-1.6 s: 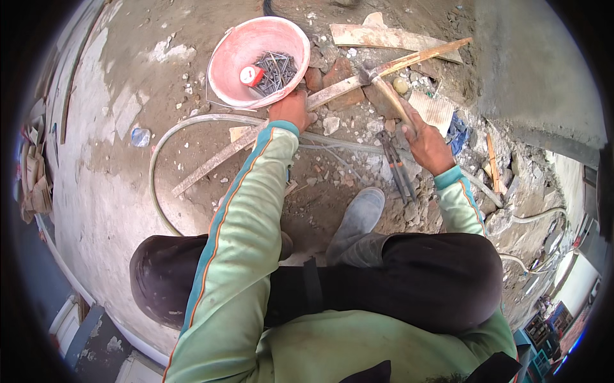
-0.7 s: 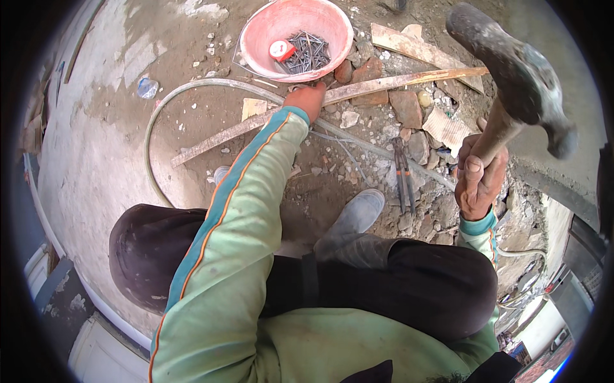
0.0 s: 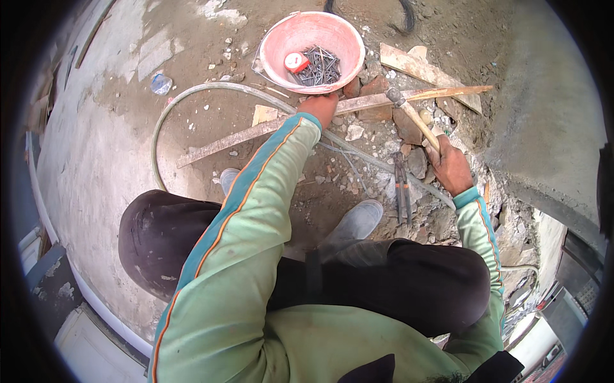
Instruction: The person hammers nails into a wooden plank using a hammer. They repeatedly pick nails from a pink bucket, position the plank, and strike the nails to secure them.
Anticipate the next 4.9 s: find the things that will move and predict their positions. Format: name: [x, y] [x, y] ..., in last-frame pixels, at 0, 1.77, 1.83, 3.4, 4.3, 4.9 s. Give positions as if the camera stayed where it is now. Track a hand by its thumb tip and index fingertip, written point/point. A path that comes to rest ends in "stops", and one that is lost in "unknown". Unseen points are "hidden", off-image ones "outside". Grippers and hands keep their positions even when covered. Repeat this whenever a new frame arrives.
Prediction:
hammer with wooden handle: [412, 114] [427, 98] [429, 89] [412, 173] [408, 176] [427, 151]
left hand: [324, 110]/[328, 102] [333, 99]/[334, 93] [330, 98]/[331, 92] [344, 129]/[333, 101] [323, 120]/[313, 131] [306, 124]/[293, 130]
right hand: [432, 150]/[439, 143] [436, 129]/[442, 128] [439, 124]/[444, 126] [414, 204]/[425, 197] [409, 202]/[419, 196] [415, 185]/[418, 168]

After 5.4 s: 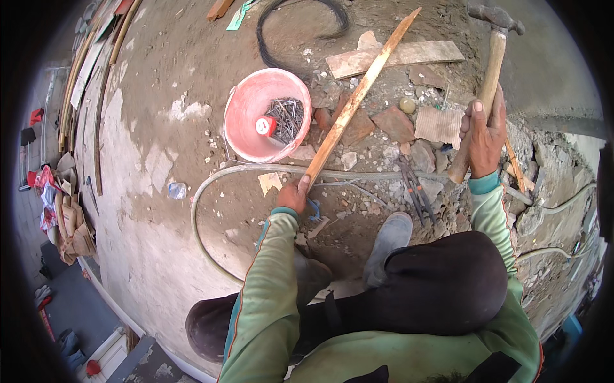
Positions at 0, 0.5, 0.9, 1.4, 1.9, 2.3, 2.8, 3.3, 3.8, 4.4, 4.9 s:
hammer with wooden handle: [493, 69] [402, 147] [407, 84] [419, 85] [439, 149] [442, 161] [432, 159] [442, 170] stops
long plank of two joined wooden strips: [331, 141] [330, 152] [327, 151] [329, 151] [331, 137] [330, 140] [340, 142] [349, 141] [344, 148] stops
left hand: [306, 176]/[302, 181] [307, 182]/[301, 195] [304, 183]/[301, 192] [308, 183]/[304, 193] [318, 174]/[298, 167] [311, 184]/[300, 171] [323, 177]/[308, 163] [327, 171]/[320, 161] [322, 170]/[321, 160] stops
right hand: [476, 101]/[491, 82] [415, 172]/[410, 146] [418, 131]/[420, 96] [413, 136]/[419, 113] [448, 178]/[453, 162] [453, 186]/[459, 171] [438, 159]/[444, 142] [289, 105]/[289, 103] [292, 122]/[294, 119] [294, 108]/[295, 100] [294, 99]/[298, 95]

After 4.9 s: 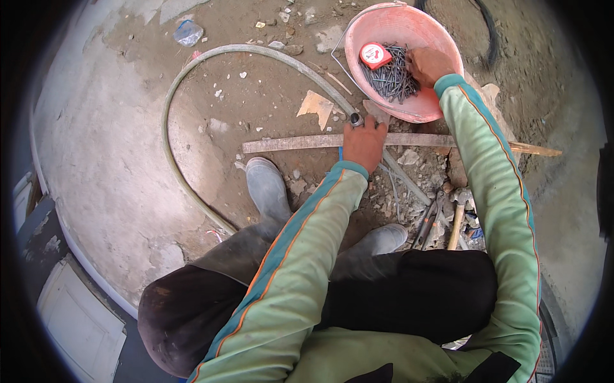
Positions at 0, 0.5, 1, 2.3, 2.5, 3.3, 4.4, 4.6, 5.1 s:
hammer with wooden handle: [458, 222] [458, 222] [458, 222] [458, 222] [458, 222] [458, 212] [476, 186] [475, 192] [506, 230]
long plank of two joined wooden strips: [405, 140] [406, 137] [423, 128] [446, 137] [441, 141] [431, 136] [433, 140] [424, 134] [425, 132]
steel nail: hidden [420, 72] [460, 107] [442, 159] [433, 160] [437, 123] hidden hidden hidden
left hand: [374, 138]/[381, 131] [374, 143]/[375, 125] [390, 143]/[388, 122] [439, 167]/[436, 157] [438, 164]/[434, 164] [442, 130]/[440, 125] [432, 148]/[436, 119] [407, 151]/[403, 137] [403, 139]/[403, 130]
right hand: [411, 62]/[413, 61] [432, 72]/[434, 76] [471, 127]/[469, 125] [439, 173]/[435, 172] [436, 192]/[440, 187] [442, 244]/[445, 235] [464, 228]/[469, 216] [460, 233]/[464, 222] [482, 256]/[492, 237]

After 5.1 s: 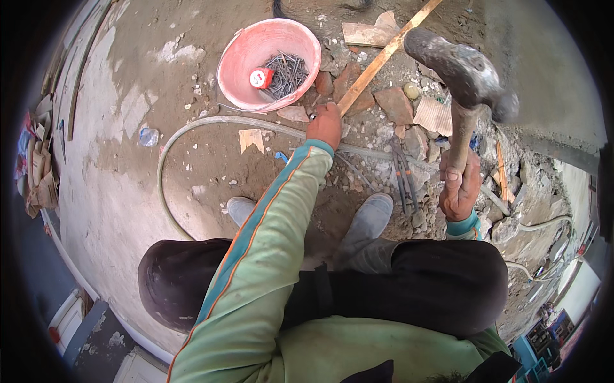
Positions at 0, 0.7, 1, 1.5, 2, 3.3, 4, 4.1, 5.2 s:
hammer with wooden handle: [464, 123] [407, 112] [476, 103] [436, 90] [407, 88] [417, 102] [435, 137] [426, 134] [454, 54]
long plank of two joined wooden strips: [347, 101] [351, 98] [350, 98] [356, 92] [361, 89] [358, 89] [359, 93] [356, 98] [346, 108]
left hand: [334, 119]/[330, 112] [335, 118]/[333, 112] [334, 118]/[332, 113] [344, 110]/[339, 102] [354, 105]/[345, 83] [354, 101]/[335, 81] [334, 123]/[317, 109] [333, 123]/[318, 110] [328, 133]/[325, 124]
right hand: [449, 167]/[452, 142] [425, 142]/[430, 127] [443, 142]/[443, 128] [444, 140]/[445, 134] [430, 125]/[438, 121] [426, 139]/[427, 146] [426, 176]/[424, 173] [425, 174]/[427, 168] [451, 125]/[448, 113]

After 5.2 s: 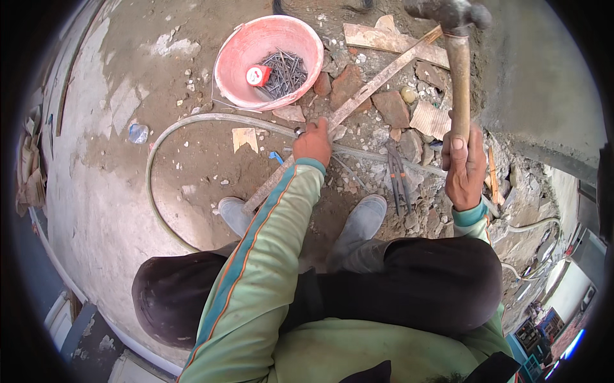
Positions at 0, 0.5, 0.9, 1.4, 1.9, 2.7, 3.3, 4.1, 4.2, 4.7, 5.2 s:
hammer with wooden handle: [460, 67] [430, 90] [436, 104] [436, 143] [441, 176] stops
long plank of two joined wooden strips: [344, 111] [350, 114] [348, 112] [351, 104] outside outside [454, 44] [447, 60] [445, 58] [455, 65] [420, 39]
left hand: [325, 136]/[322, 127] [333, 139]/[324, 127] [335, 137]/[322, 126] [335, 134]/[320, 121] [404, 70]/[394, 69] outside outside/[418, 1] [410, 14]/[405, 22] [408, 13]/[405, 22] [431, 27]/[425, 35] [447, 34]/[436, 39]
right hand: [452, 134]/[448, 122] [442, 142]/[440, 135] [433, 145]/[432, 146] [430, 175]/[438, 170] [386, 182]/[395, 156] [501, 167]/[519, 165] [501, 145]/[500, 148] [510, 126]/[504, 125] [510, 124]/[503, 123] [518, 135]/[513, 132] [520, 141]/[511, 136]

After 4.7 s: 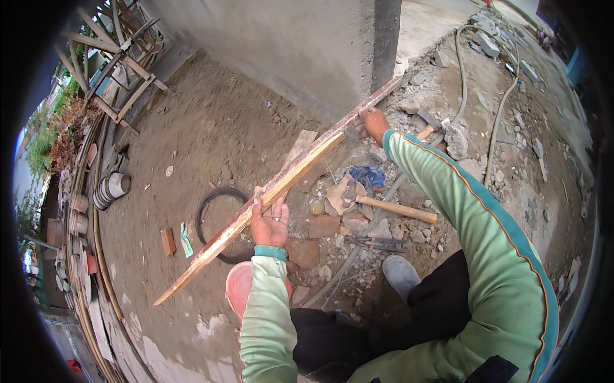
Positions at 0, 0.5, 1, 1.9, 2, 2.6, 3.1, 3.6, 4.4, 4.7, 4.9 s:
long plank of two joined wooden strips: [286, 178] [267, 188] [261, 190] [264, 194] [271, 198] [261, 213] [285, 214] [285, 216] [297, 219] stops
left hand: [253, 199]/[260, 197] [259, 186]/[266, 185] [261, 184]/[270, 182] [257, 194]/[267, 191] [264, 195]/[275, 193] [285, 201]/[287, 198] [404, 294]/[398, 272] [250, 295]/[247, 288] [275, 287]/[267, 282] [276, 284]/[267, 279] [271, 275]/[268, 277]
right hand: [357, 111]/[355, 114] [365, 102]/[362, 109] [368, 98]/[365, 107] [366, 105]/[368, 114] [371, 111]/[375, 119] [333, 182]/[319, 159] [337, 185]/[326, 166] [338, 186]/[324, 168] [343, 190]/[333, 175] stops

